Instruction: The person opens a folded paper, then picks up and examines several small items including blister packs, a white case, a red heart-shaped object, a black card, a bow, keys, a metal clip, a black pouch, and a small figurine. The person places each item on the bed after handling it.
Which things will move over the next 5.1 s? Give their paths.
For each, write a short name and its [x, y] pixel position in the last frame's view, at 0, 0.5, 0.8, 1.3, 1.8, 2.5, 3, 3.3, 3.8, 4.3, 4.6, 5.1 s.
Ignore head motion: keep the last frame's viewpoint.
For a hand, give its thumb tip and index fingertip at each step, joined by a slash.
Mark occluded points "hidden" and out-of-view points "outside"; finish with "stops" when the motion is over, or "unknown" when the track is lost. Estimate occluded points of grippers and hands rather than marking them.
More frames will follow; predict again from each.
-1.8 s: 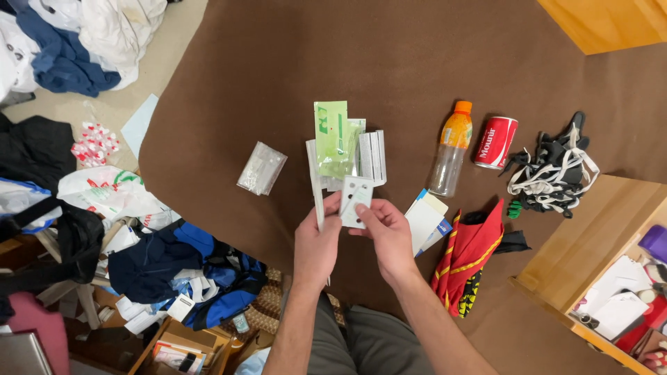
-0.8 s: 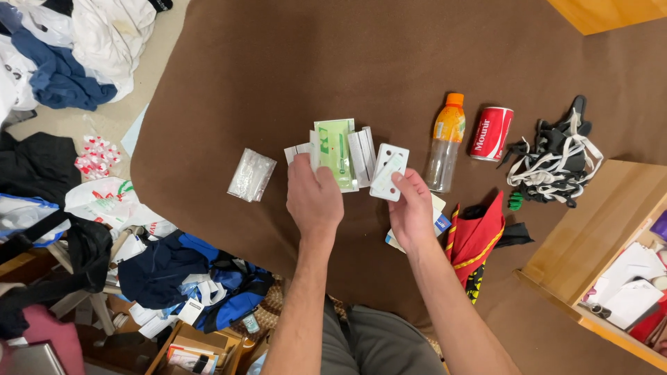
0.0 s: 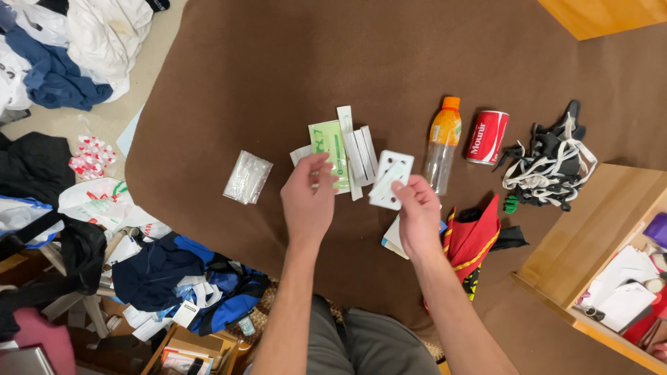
folded white instruction paper: [354, 159] [354, 159] [354, 159] [354, 159] [354, 159] [354, 159] [335, 166] [327, 167] [243, 192] [228, 183] [219, 183] [216, 186]
green sealed packet: [328, 146] [328, 146] [328, 146] [328, 146] [328, 146] [328, 146] [316, 132] [309, 133] [226, 154] [209, 143] [220, 145] [220, 145]
long white swab packet: [349, 152] [349, 152] [349, 152] [349, 152] [349, 152] [349, 152] [349, 144] [345, 145] [269, 170] [243, 173] stops
white blister-style tray with holes: [391, 179] [342, 180] [332, 161] [333, 161] [333, 161] hidden hidden hidden hidden hidden hidden hidden
clear plastic packet: [248, 177] [248, 177] [248, 177] [248, 177] [259, 177] [333, 162] [327, 163] [300, 166] [256, 171] [213, 177] [211, 177] hidden
left hand: [327, 170]/[328, 156] [329, 185]/[324, 178] [325, 169]/[319, 165] [249, 197]/[227, 163] [260, 186]/[256, 184] [306, 176]/[292, 160] [313, 172]/[310, 163] [318, 168]/[308, 155] [239, 188]/[234, 176] [192, 174]/[193, 161] [173, 183]/[180, 170] [193, 224]/[188, 202]
right hand: [394, 180]/[395, 181] [361, 188]/[360, 178] [375, 171]/[386, 153] [378, 168]/[385, 154] [391, 155]/[387, 149] [385, 157]/[380, 156] [368, 161]/[358, 153] [351, 161]/[362, 147] [268, 195]/[278, 178] [282, 187]/[266, 182] [284, 193]/[281, 186] [306, 231]/[295, 230]

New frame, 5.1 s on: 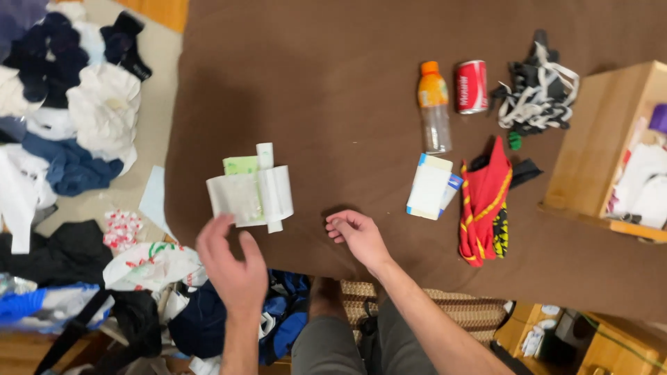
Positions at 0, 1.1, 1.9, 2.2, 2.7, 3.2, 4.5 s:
small white square case: hidden outside [652, 173] outside [628, 209] [597, 224] [428, 224]
red paper heart: hidden [631, 158] [631, 158] [631, 158] [620, 161] [617, 165] [521, 193]
pink sandal-shaped cutout: hidden [607, 158] [607, 158] [607, 158] [607, 158] [598, 165] [505, 162]
left hand: [241, 234]/[231, 216] [631, 258]/[635, 249] [633, 191]/[618, 161] outside [620, 228]/[589, 200] [597, 243]/[566, 215] [442, 238]/[410, 219]
right hand: [337, 220]/[327, 223] outside outside outside [611, 168]/[618, 152] [608, 167]/[608, 165] [518, 183]/[517, 175]

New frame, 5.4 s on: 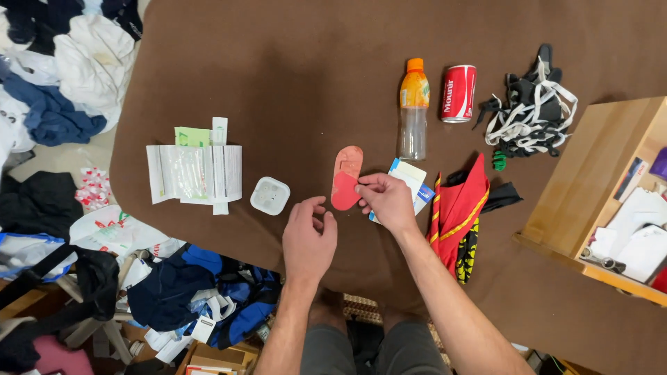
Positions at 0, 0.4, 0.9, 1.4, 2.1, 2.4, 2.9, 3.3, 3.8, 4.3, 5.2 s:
red paper heart: [345, 192] [339, 216] [337, 220] [349, 222] [339, 176] [359, 167] stops
flat black pouch: [581, 219] [581, 219] [581, 219] [581, 219] [581, 219] [581, 219] [581, 219] [585, 218] [579, 220] [600, 208] [655, 220]
left hand: [328, 215]/[324, 202] [321, 220]/[332, 210] [323, 222]/[327, 207] [344, 221]/[345, 214] [341, 183]/[333, 172] [360, 175]/[343, 152] [632, 307]/[636, 298] [653, 284]/[656, 281] [583, 222]/[582, 208] [589, 193]/[590, 188] [597, 175]/[593, 174]
right hand: [358, 191]/[359, 184] [354, 225]/[350, 225] [356, 222]/[356, 206] [355, 228]/[357, 228] [432, 272]/[435, 267] [529, 288]/[529, 285] [613, 215]/[603, 217] [578, 230]/[587, 204] [575, 233]/[589, 214] [598, 221]/[616, 207] [658, 230]/[663, 229]

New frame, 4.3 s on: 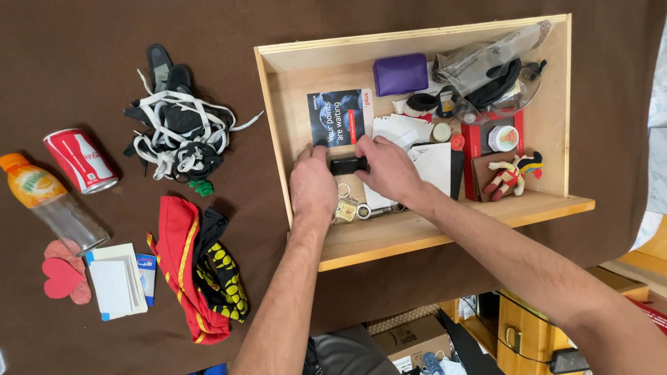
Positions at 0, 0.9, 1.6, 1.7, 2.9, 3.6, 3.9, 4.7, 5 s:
flat black pouch: [348, 166] [388, 156] [388, 153] [391, 152] [304, 240] [148, 337] outside outside outside
tiny metal piece: hidden hidden hidden [308, 102] [162, 326] [54, 303] outside hidden hidden
left hand: [317, 163]/[327, 152] [339, 128]/[337, 129] [334, 128]/[338, 123] [322, 118]/[333, 112] [177, 321]/[172, 310] [74, 297]/[63, 287] outside outside outside
right hand: [360, 175]/[362, 156] [395, 166]/[398, 161] [395, 165]/[400, 157] [398, 164]/[404, 156] [316, 253]/[324, 243] [164, 348]/[160, 338] outside outside outside

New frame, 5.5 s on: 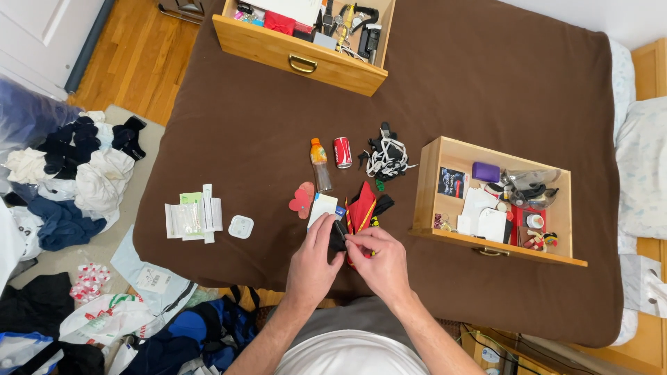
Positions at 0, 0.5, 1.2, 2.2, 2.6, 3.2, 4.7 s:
flat black pouch: [337, 236] [340, 234] [332, 237] [325, 221] [341, 249] [354, 254] [329, 234]
left hand: [339, 253]/[332, 215] [337, 249]/[337, 218] [337, 256]/[334, 215] [323, 236]/[334, 239] [341, 247]/[343, 254] [350, 244]/[353, 250] [330, 242]/[334, 247]
right hand: [351, 245]/[345, 237] [349, 244]/[348, 239] [357, 241]/[360, 234] [359, 240]/[372, 217] [364, 223]/[371, 202] [369, 225]/[366, 212] [360, 237]/[363, 223]

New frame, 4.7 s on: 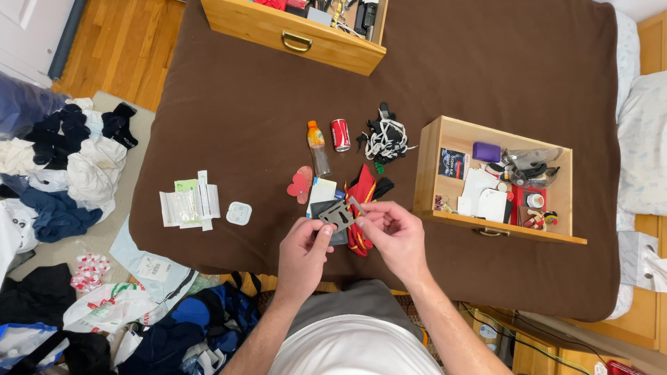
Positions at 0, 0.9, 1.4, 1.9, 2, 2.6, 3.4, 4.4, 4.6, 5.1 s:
flat black pouch: [327, 220] [310, 202] [326, 216] [328, 220] [329, 222] [336, 221] [344, 227] [332, 228] [338, 228] [325, 250]
metal multitool card: [337, 217] [334, 221] [351, 206] [347, 210] [346, 212] [352, 213] [354, 214] hidden hidden hidden
left hand: [328, 227]/[333, 232] [315, 222]/[320, 213] [320, 227]/[308, 196] [327, 230]/[318, 196] [328, 231]/[318, 199] [335, 238]/[320, 204] [350, 237]/[333, 206] [332, 228]/[331, 207] [332, 229]/[330, 207] [325, 247]/[325, 238]
right hand: [359, 222]/[362, 208] [348, 231]/[348, 225] [365, 218]/[364, 222] [355, 221]/[357, 228] [356, 221]/[357, 230] [363, 224]/[363, 232] [367, 227]/[368, 237] [346, 240]/[344, 239] [353, 236]/[348, 228] [339, 259]/[335, 248]

